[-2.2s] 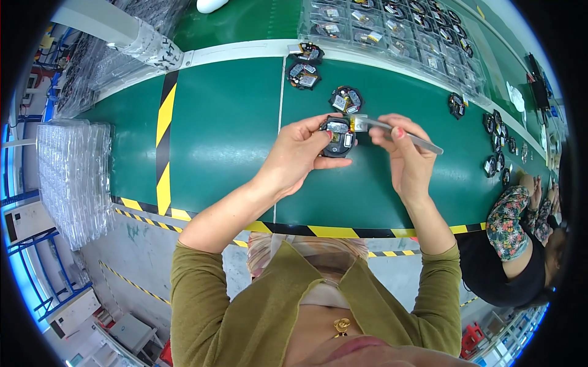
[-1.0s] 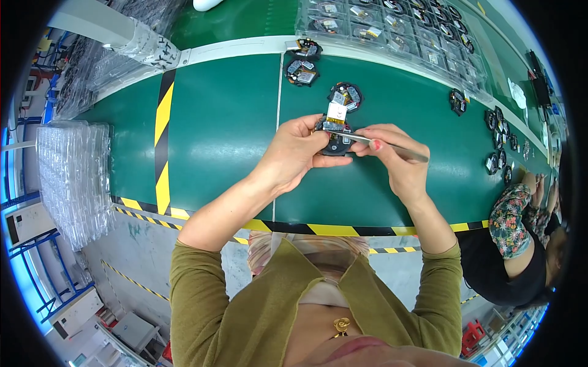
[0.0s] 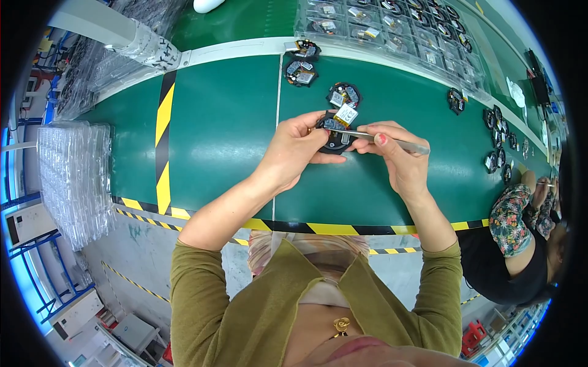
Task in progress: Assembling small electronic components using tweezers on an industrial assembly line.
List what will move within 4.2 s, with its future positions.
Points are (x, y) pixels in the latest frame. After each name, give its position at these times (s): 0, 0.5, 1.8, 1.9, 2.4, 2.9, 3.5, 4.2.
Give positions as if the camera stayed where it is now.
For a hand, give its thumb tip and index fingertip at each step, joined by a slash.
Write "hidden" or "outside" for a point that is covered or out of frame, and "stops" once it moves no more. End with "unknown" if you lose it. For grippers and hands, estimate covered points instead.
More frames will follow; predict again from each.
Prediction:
left hand: (328, 130)/(343, 117) (328, 127)/(345, 116) (317, 107)/(342, 114) (319, 108)/(343, 113) (324, 113)/(346, 114) stops
right hand: (381, 136)/(368, 128) (382, 143)/(372, 130) (384, 129)/(374, 118) stops

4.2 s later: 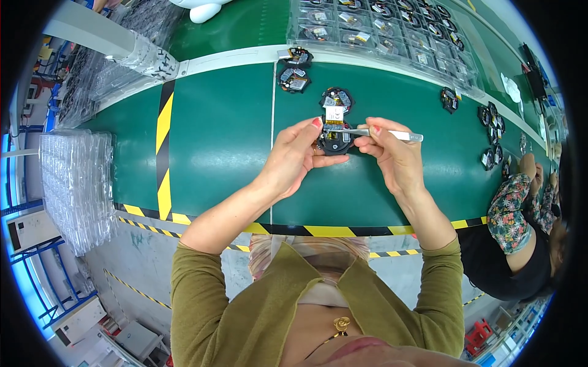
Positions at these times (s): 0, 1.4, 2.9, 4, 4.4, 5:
metal tweezers: (377, 133) (350, 141) hidden hidden (375, 151) (384, 152)
round black watch module with battery: (334, 138) (326, 125) (476, 124) stops
round black watch module with battery: hidden (311, 159) (342, 144) (362, 135) (337, 144) (336, 145)
left hand: (317, 120)/(339, 123) (315, 113)/(334, 113) (332, 151)/(344, 115) (341, 167)/(341, 154) (329, 137)/(327, 125) (332, 144)/(329, 140)
right hand: (378, 129)/(367, 119) (347, 159)/(346, 156) (354, 144)/(352, 128) (365, 139)/(370, 114) (349, 151)/(349, 127) (352, 151)/(350, 135)

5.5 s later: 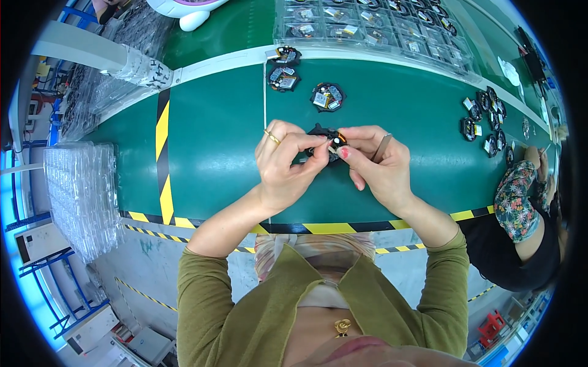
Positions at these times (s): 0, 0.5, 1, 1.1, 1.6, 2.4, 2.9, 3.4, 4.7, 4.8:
metal tweezers: (380, 149) (382, 152) (381, 151) (379, 147) (376, 149) (373, 142) (374, 146) (367, 136) (406, 134) (376, 130)
round black watch module with battery: (326, 144) (326, 147) (328, 149) (327, 148) (326, 150) (332, 158) (334, 159) (325, 143) (316, 127) (314, 125)
left hand: (322, 142)/(319, 141) (322, 144)/(318, 144) (326, 145)/(317, 132) (323, 143)/(319, 135) (327, 146)/(323, 128) (333, 153)/(330, 137) (332, 154)/(332, 135) (320, 144)/(323, 127) (308, 121)/(309, 107) (305, 122)/(305, 108)
right hand: (347, 150)/(342, 133) (348, 151)/(341, 135) (347, 153)/(343, 138) (346, 152)/(342, 138) (346, 151)/(343, 138) (353, 150)/(352, 157) (349, 152)/(345, 150) (348, 145)/(339, 127) (437, 105)/(390, 109) (410, 114)/(372, 116)

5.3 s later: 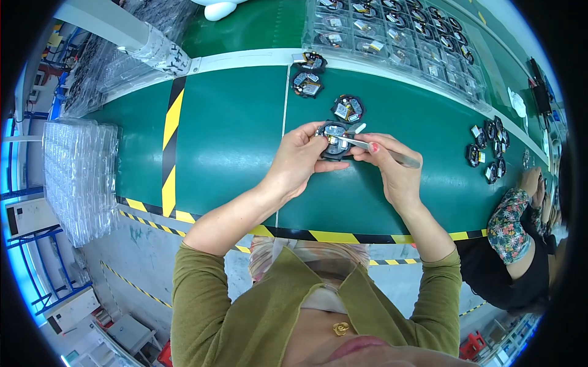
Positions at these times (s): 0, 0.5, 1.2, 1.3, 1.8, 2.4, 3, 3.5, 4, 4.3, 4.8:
metal tweezers: (377, 150) (373, 159) (377, 150) (376, 149) (377, 147) (380, 149) (379, 149) (380, 148) (391, 154) (344, 181) (362, 144)
left hand: (327, 137)/(342, 129) (324, 136)/(335, 128) (329, 138)/(340, 130) (328, 138)/(339, 129) (331, 138)/(339, 128) (332, 140)/(339, 127) (331, 139)/(337, 126) (331, 139)/(338, 126) (324, 122)/(339, 122) stops
right hand: (374, 144)/(363, 136) (366, 157)/(360, 145) (379, 146)/(367, 137) (378, 147)/(367, 136) (381, 143)/(371, 133) (379, 144)/(369, 132) (382, 144)/(371, 134) (382, 144)/(372, 133) (390, 149)/(387, 128) (339, 178)/(330, 178) (354, 161)/(354, 159)

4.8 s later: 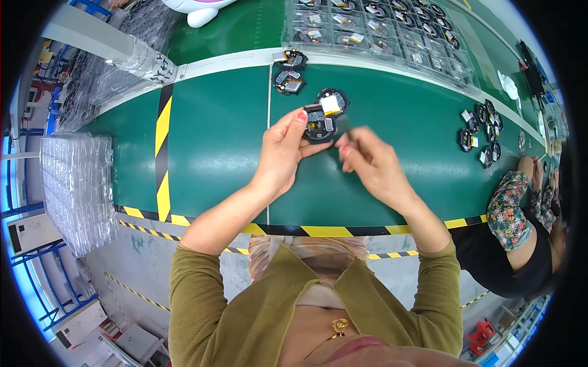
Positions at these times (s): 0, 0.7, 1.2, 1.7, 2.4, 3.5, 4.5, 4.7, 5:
metal tweezers: (346, 136) (348, 99) (335, 153) (375, 151) (382, 135) (364, 136) stops
round black watch module with battery: (319, 124) (440, 99) stops
round black watch module with battery: (333, 101) (330, 100) (320, 122) (339, 147) (314, 129) (321, 133) (322, 131) (318, 132) (317, 128)
left hand: (306, 118)/(325, 116) (317, 122)/(316, 102) (318, 123)/(326, 115) (334, 153)/(339, 120) (310, 127)/(321, 114) (313, 129)/(329, 124) (323, 137)/(326, 117) (322, 138)/(319, 111) (317, 134)/(316, 107)
right hand: (340, 153)/(339, 152) (339, 114)/(355, 96) (336, 152)/(334, 126) (354, 139)/(360, 131) (408, 121)/(379, 124) (366, 128)/(353, 123) stops

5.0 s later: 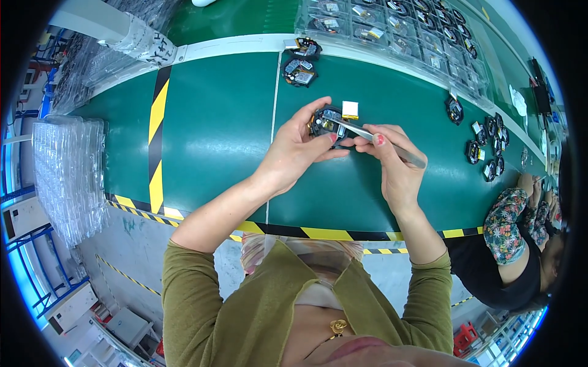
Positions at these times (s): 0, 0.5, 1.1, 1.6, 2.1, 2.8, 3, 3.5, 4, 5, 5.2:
metal tweezers: (377, 140) (374, 144) (371, 149) (371, 155) (372, 151) (387, 152) (391, 153) (387, 161) (392, 159) (368, 177) (363, 180)
round black watch module with battery: (328, 126) (327, 126) (324, 132) (327, 126) (330, 127) (347, 151) (341, 148) (338, 142) (340, 144) (339, 135) (337, 140)
left hand: (327, 132)/(328, 102) (321, 132)/(325, 105) (319, 127)/(331, 115) (319, 129)/(323, 112) (324, 130)/(331, 113) (343, 152)/(347, 136) (335, 140)/(331, 130) (339, 144)/(334, 137) (335, 142)/(332, 139) (329, 130)/(334, 115) (334, 135)/(340, 116)

